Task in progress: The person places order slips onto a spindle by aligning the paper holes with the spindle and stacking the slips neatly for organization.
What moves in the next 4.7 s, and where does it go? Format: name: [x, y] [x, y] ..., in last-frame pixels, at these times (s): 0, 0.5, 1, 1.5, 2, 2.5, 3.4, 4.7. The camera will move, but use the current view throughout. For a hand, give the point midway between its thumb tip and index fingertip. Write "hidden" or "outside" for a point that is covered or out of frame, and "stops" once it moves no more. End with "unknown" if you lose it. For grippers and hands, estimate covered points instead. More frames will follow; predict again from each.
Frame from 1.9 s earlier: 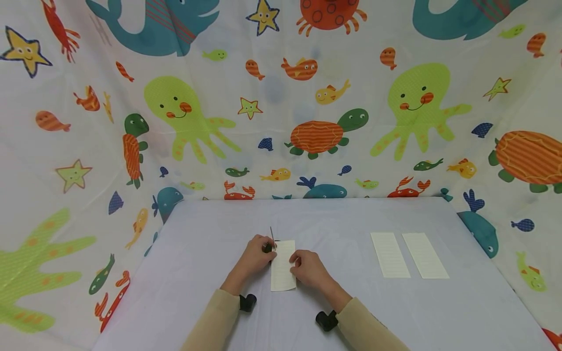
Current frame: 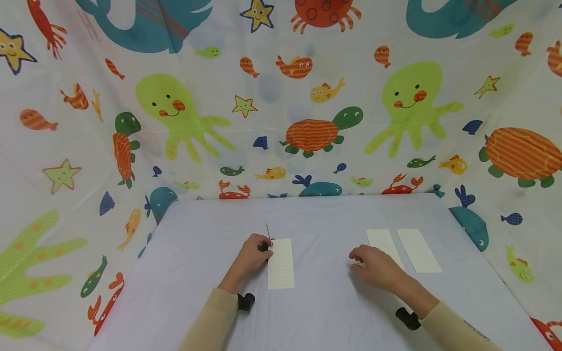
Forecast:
cream paper order slip: [384, 245] [384, 245] [384, 245] [383, 252] [383, 252] [383, 253] [383, 255] [361, 257]
right hand: [348, 267] [366, 258] [382, 251] [383, 251] [384, 252] [383, 253] [380, 250] [358, 250]

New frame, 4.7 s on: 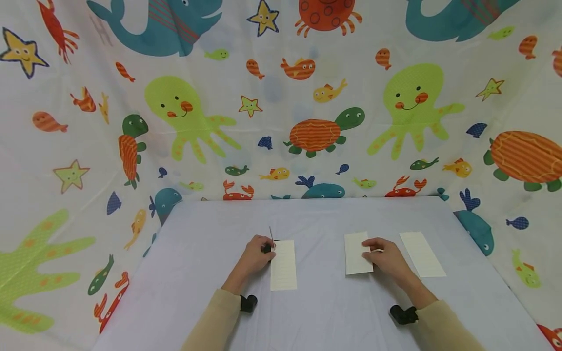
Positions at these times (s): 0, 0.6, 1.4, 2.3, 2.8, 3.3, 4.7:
cream paper order slip: [358, 253] [344, 250] [326, 251] [307, 250] [293, 245] [284, 239] [278, 241]
left hand: [269, 252] [269, 252] [269, 252] [265, 243] [260, 226] [260, 217] [262, 219]
right hand: [360, 251] [346, 249] [327, 246] [308, 245] [295, 242] [286, 235] [280, 239]

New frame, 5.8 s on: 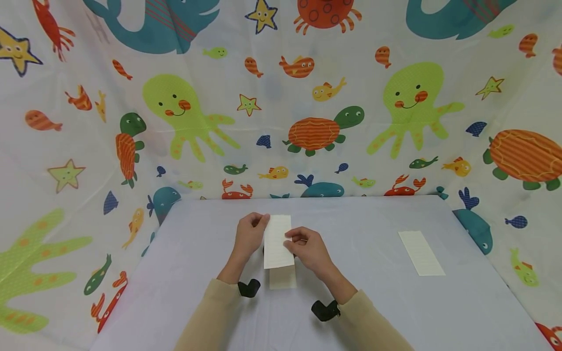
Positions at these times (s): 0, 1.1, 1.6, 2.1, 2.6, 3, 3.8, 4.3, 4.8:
cream paper order slip: [278, 241] [279, 251] [280, 255] [281, 260] [281, 263] stops
left hand: [262, 218] [264, 229] [265, 233] [266, 238] [266, 242] [266, 243] [268, 251] stops
right hand: [280, 240] [281, 251] [282, 256] [284, 264] [285, 267] [285, 268] [286, 267] [288, 271] [296, 276]

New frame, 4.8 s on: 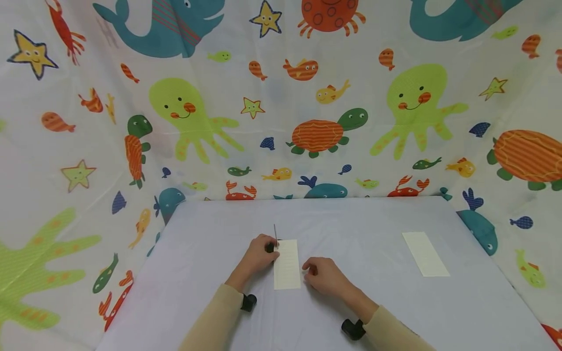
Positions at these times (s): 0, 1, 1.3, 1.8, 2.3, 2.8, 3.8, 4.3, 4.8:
right hand: [300, 277] [335, 280] [347, 275] [370, 263] [392, 257] [409, 252] [423, 251] stops

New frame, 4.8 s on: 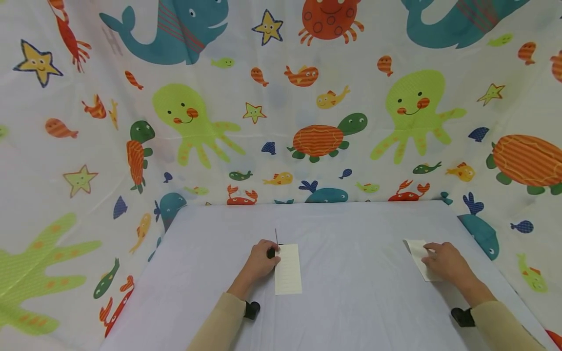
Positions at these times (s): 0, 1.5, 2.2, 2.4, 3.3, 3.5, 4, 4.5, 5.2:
cream paper order slip: [421, 259] [394, 257] [381, 263] [375, 263] [349, 245] [347, 246] [344, 248] [338, 247] [325, 251]
right hand: [424, 256] [397, 250] [377, 250] [372, 251] [354, 247] [352, 246] [346, 245] [338, 243] [322, 243]

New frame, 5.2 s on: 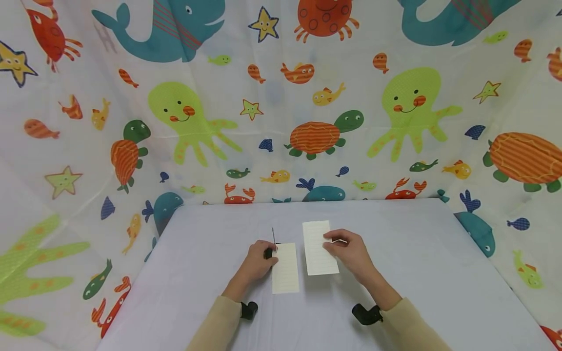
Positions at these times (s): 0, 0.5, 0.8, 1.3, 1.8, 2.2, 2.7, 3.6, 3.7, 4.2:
cream paper order slip: [320, 248] [309, 245] [304, 241] [295, 238] [285, 239] [282, 240] [280, 242] [279, 242] [280, 242] [280, 251]
left hand: [271, 255] [268, 251] [262, 239] [261, 221] [264, 216] [264, 218] [264, 220] [264, 221] [264, 222] [265, 230]
right hand: [319, 241] [309, 238] [304, 235] [295, 231] [285, 233] [282, 234] [281, 236] [281, 239] [282, 240] [283, 250]

